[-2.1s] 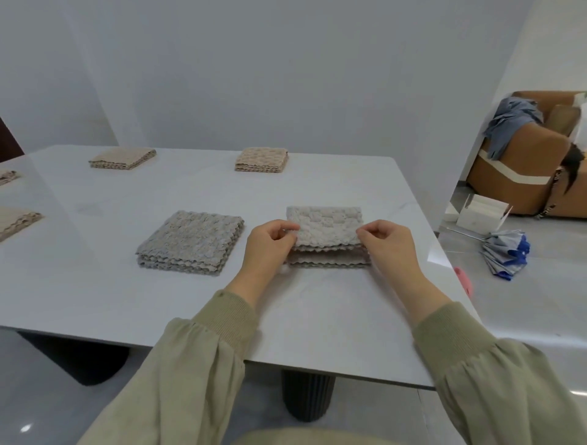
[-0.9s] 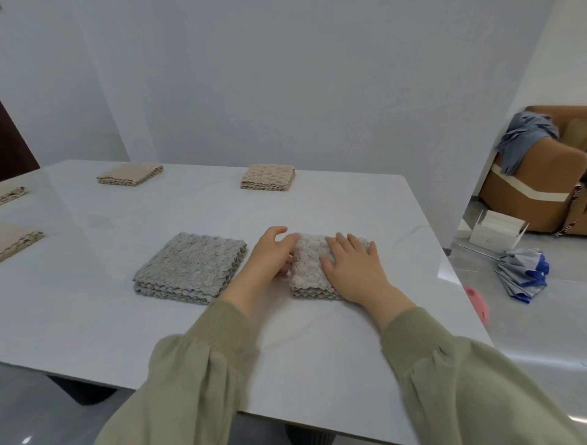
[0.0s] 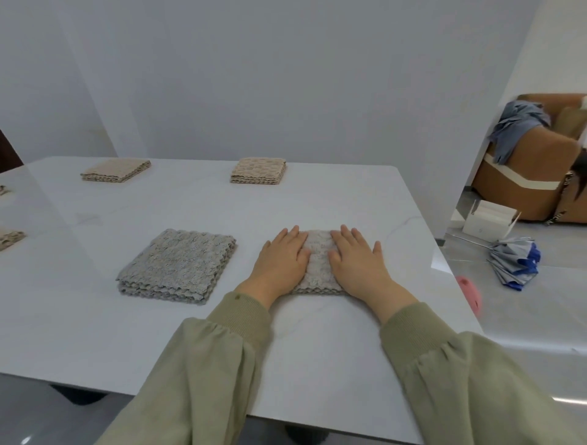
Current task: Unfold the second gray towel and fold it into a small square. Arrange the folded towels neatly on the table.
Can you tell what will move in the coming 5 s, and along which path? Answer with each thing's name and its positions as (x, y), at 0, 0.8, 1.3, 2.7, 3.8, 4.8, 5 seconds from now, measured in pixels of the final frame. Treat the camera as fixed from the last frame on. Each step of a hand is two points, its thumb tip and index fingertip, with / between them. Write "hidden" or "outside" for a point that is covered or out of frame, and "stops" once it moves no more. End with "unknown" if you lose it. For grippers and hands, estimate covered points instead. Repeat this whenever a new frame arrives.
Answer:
light gray textured towel: (319, 260) (340, 243) (376, 215) (374, 208) stops
gray textured towel: (178, 263) (178, 263) (178, 263) (178, 263) (214, 256) (211, 261) (208, 258)
left hand: (308, 243)/(304, 226) (320, 263)/(312, 239) (357, 228)/(350, 207) (248, 245)/(247, 223) (180, 246)/(177, 227) (181, 224)/(185, 222) (181, 224)/(183, 219)
right hand: (332, 246)/(335, 226) (355, 271)/(368, 244) (393, 233)/(407, 215) (298, 248)/(308, 225) (235, 232)/(259, 224) (234, 235)/(259, 224) (223, 234)/(251, 224)

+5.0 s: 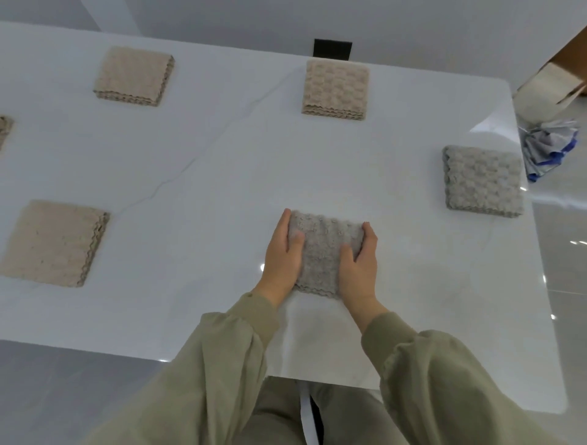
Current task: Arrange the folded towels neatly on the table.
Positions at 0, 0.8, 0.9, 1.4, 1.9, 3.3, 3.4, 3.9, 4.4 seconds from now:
beige textured towel: (55, 243) (55, 243) (55, 243) (55, 243) (55, 243) (67, 237) (72, 230) (78, 227) (79, 226)
left hand: (299, 229)/(288, 208) (299, 269)/(266, 274) (301, 269)/(267, 273) (279, 265)/(246, 243) (75, 292)/(21, 246) (22, 216)/(23, 194) (27, 207)/(28, 185) (32, 205)/(33, 184) (37, 211)/(37, 186)
right hand: (345, 241)/(365, 220) (303, 208)/(289, 209) (301, 210)/(287, 211) (293, 213)/(283, 194) (121, 267)/(130, 214) (65, 217)/(100, 195) (69, 207)/(104, 188) (78, 214)/(109, 192) (72, 214)/(104, 191)

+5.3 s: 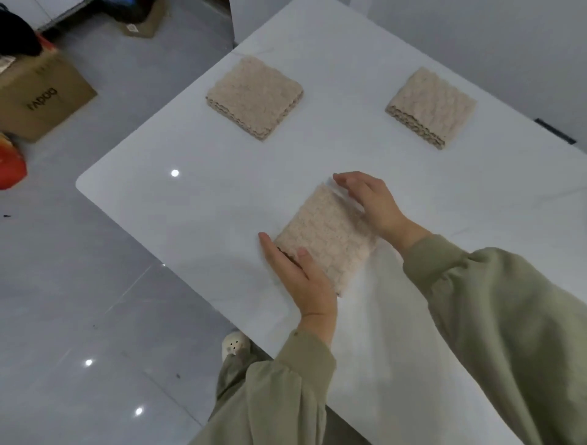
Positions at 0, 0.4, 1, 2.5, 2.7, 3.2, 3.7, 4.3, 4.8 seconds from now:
left hand: (297, 247)/(264, 233) (307, 242)/(273, 232) (285, 215)/(273, 170) (225, 39)/(234, 42) (235, 47)/(244, 46) (243, 59)/(251, 52) (236, 59)/(245, 36) outside outside
right hand: (346, 180)/(332, 178) (336, 186)/(319, 188) (326, 179)/(334, 153) (286, 87)/(306, 86) (277, 82)/(298, 83) (277, 82)/(298, 83) (277, 82)/(302, 82) outside/(223, 5) (203, 8)/(241, 24)

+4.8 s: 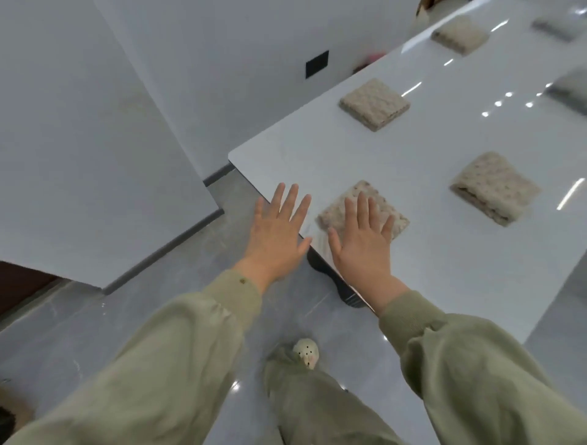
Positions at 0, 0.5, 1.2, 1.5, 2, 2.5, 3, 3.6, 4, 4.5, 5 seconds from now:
beige textured towel: (374, 104) (374, 104) (374, 104) (374, 104) (374, 104) (374, 104) (374, 104) (374, 104) (374, 101) (375, 95) (373, 91)
left hand: (312, 231)/(305, 189) (342, 193)/(341, 173) (359, 196)/(364, 183) (358, 196)/(364, 180) (313, 180)/(331, 153) (257, 144)/(270, 113) (265, 108)/(283, 84) (337, 92)/(348, 76) (363, 84)/(366, 78) (367, 85)/(370, 77) (367, 85)/(374, 71)
right hand: (332, 226)/(351, 197) (375, 218)/(397, 213) (388, 216)/(406, 217) (389, 215)/(408, 217) (342, 192)/(373, 180) (273, 153)/(302, 147) (276, 119)/(302, 114) (360, 102)/(381, 102) (396, 105)/(406, 107) (398, 100)/(406, 101) (398, 93)/(411, 96)

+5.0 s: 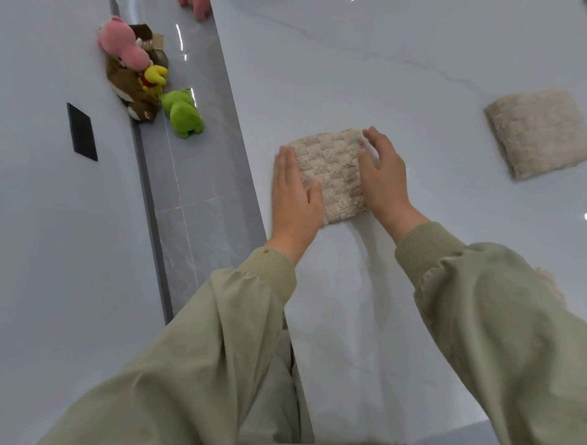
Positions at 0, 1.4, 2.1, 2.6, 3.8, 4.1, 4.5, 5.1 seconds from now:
beige textured towel: (328, 176) (332, 186) (339, 190) stops
left hand: (311, 177)/(287, 146) (331, 138)/(350, 123) (336, 150)/(362, 130) (334, 142)/(365, 127) outside outside outside outside
right hand: (363, 148)/(365, 129) (357, 208)/(381, 213) (361, 203)/(384, 212) (358, 195)/(389, 211) (246, 28)/(285, 33) outside outside outside

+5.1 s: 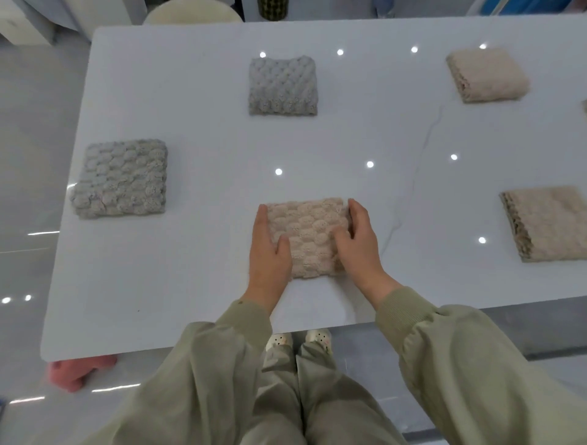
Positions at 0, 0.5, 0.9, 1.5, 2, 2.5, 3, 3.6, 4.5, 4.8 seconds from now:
beige textured towel: (307, 238) (308, 239) (309, 240) (316, 241) (309, 242) (318, 248) stops
left hand: (282, 233)/(262, 204) (284, 230)/(266, 206) (289, 234)/(270, 210) (322, 228)/(327, 193) (313, 198)/(330, 178) (326, 208)/(343, 197) (321, 211)/(345, 193) (309, 252)/(344, 230) (185, 238)/(220, 212) (174, 179)/(209, 158)
right hand: (336, 224)/(350, 197) (335, 228)/(342, 202) (332, 230)/(342, 202) (359, 241)/(377, 218) (349, 272)/(377, 271) (335, 267)/(364, 277) (338, 267)/(371, 281) (333, 290)/(377, 297) (198, 279)/(245, 291) (174, 211)/(211, 225)

